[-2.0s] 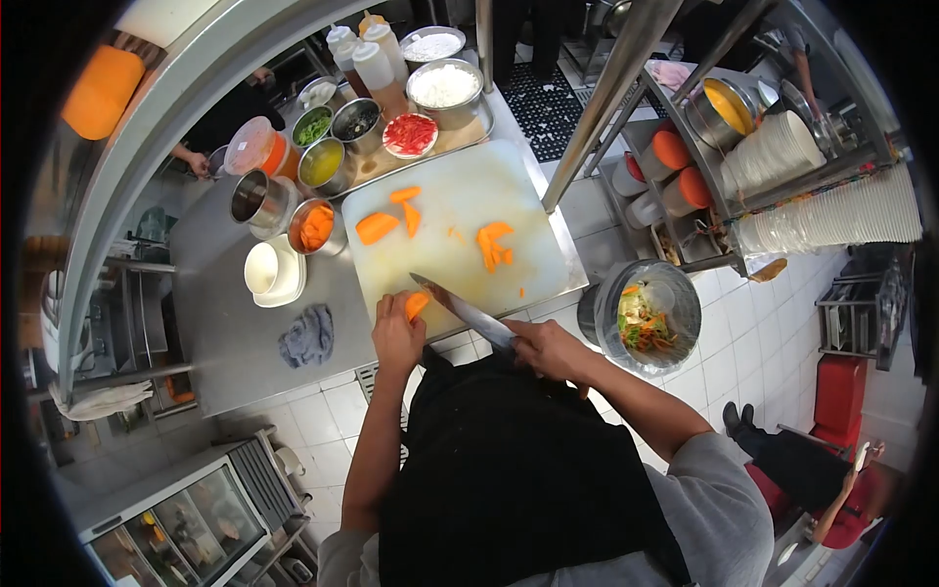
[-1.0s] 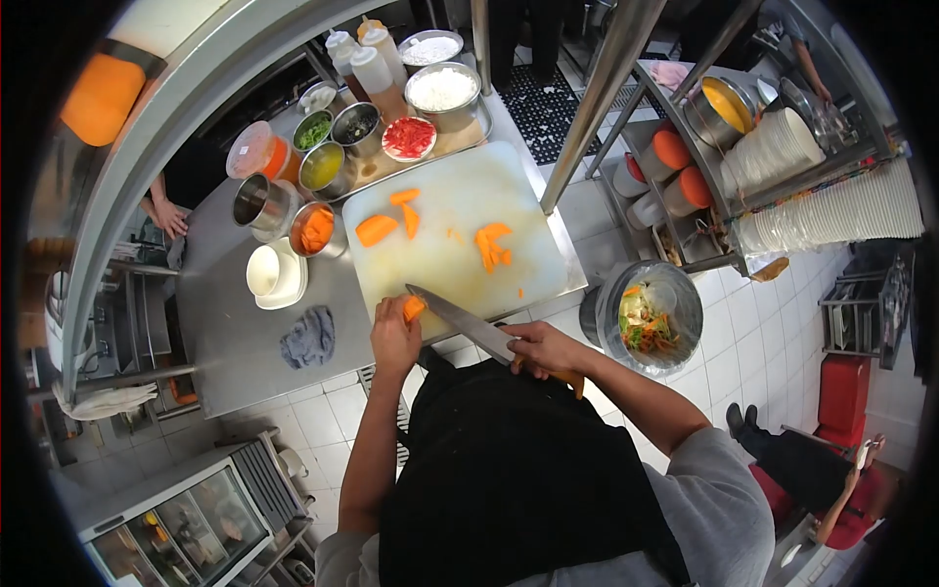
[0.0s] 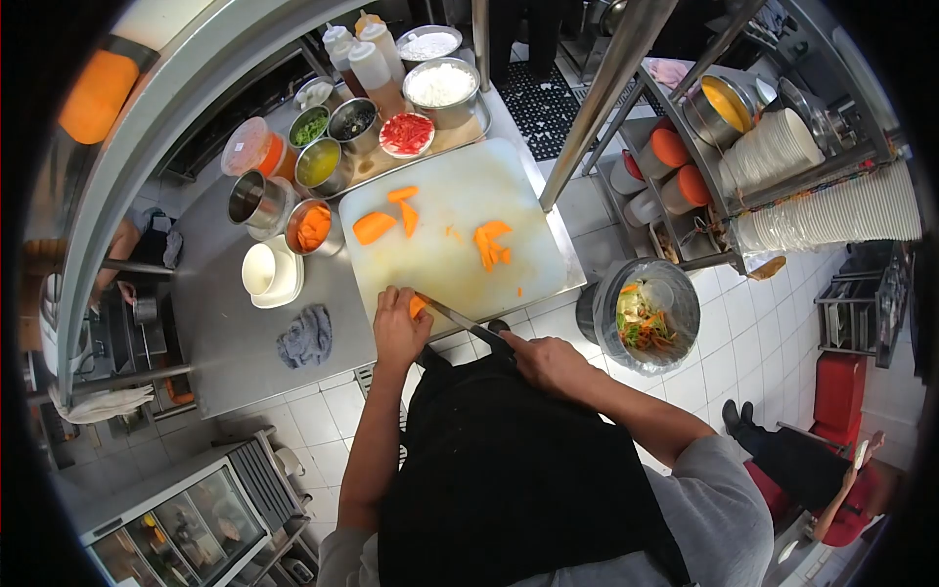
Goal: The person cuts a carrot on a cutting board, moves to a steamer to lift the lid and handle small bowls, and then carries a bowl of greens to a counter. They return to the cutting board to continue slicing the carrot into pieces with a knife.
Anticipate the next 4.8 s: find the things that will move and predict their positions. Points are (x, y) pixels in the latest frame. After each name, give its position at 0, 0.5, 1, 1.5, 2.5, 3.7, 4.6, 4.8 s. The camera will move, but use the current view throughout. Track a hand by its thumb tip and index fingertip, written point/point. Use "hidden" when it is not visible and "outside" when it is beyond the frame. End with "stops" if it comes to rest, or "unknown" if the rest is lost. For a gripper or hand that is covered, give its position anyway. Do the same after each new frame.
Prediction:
chef's knife with yellow handle: (478, 330) (479, 332) (478, 332) (479, 332) (501, 348) (543, 327) (513, 321) (521, 316)
left hand: (421, 310)/(414, 295) (421, 310)/(414, 295) (419, 314)/(411, 295) (419, 314)/(410, 292) (417, 316)/(411, 295) (459, 300)/(486, 253) (417, 310)/(397, 280) (393, 307)/(390, 284)
right hand: (519, 360)/(507, 330) (519, 364)/(506, 331) (517, 363)/(506, 331) (515, 358)/(503, 327) (525, 349)/(506, 336) (566, 334)/(545, 317) (540, 338)/(528, 323) (541, 324)/(528, 308)

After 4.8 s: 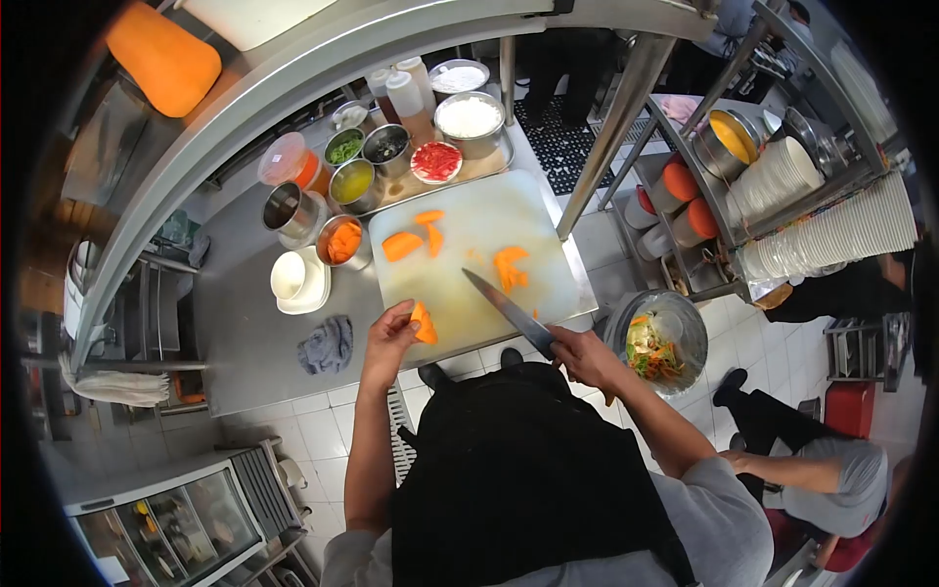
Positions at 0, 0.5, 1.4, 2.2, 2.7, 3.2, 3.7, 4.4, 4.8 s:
chef's knife with yellow handle: (536, 335) (527, 337) (493, 342) (493, 344) (493, 345) (513, 352) (511, 355) (506, 344) (505, 348)
right hand: (554, 342)/(542, 328) (555, 354)/(543, 337) (527, 371)/(519, 340) (528, 372)/(518, 342) (524, 372)/(515, 341) (536, 355)/(517, 342) stops

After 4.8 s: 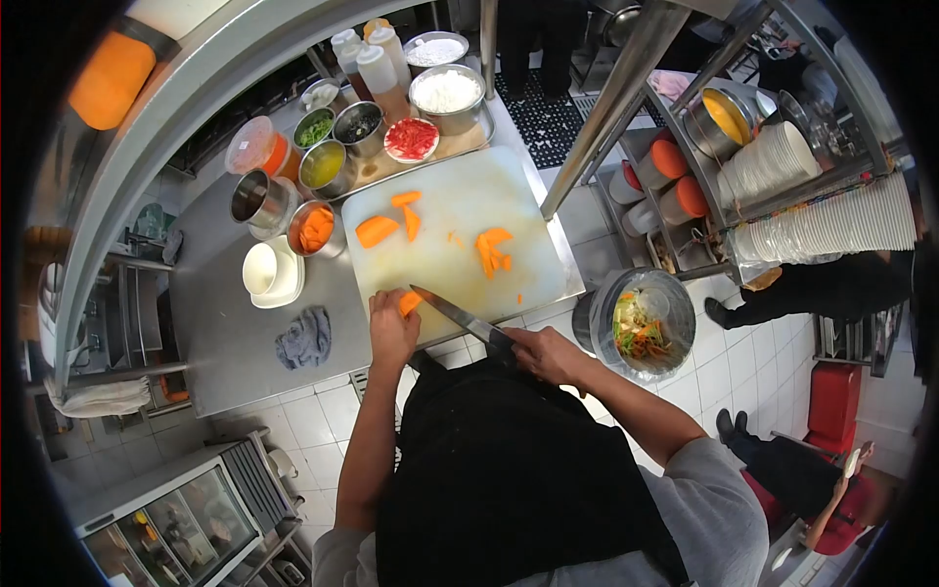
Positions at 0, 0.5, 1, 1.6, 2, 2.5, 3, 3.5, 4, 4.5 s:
chef's knife with yellow handle: (489, 336) (488, 335) (487, 335) (498, 341) (498, 342) (494, 340) (493, 337) (506, 322) (510, 319) (518, 316)
carved carrot piece: (409, 302) (410, 302) (409, 303) (410, 302) (408, 303) (409, 303) (410, 302) (370, 296) (333, 265) (334, 254)
left hand: (412, 310)/(404, 291) (411, 310)/(404, 289) (413, 310)/(405, 290) (411, 310)/(405, 289) (411, 309)/(404, 289) (411, 309)/(405, 289) (412, 311)/(406, 290) (358, 290)/(358, 272) (333, 271)/(323, 244) (344, 267)/(310, 243)
right hand: (518, 350)/(504, 332) (518, 350)/(500, 328) (516, 352)/(505, 334) (520, 342)/(501, 331) (519, 344)/(501, 333) (517, 340)/(498, 328) (519, 339)/(498, 329) (533, 332)/(518, 316) (534, 327)/(521, 312) (535, 327)/(526, 312)

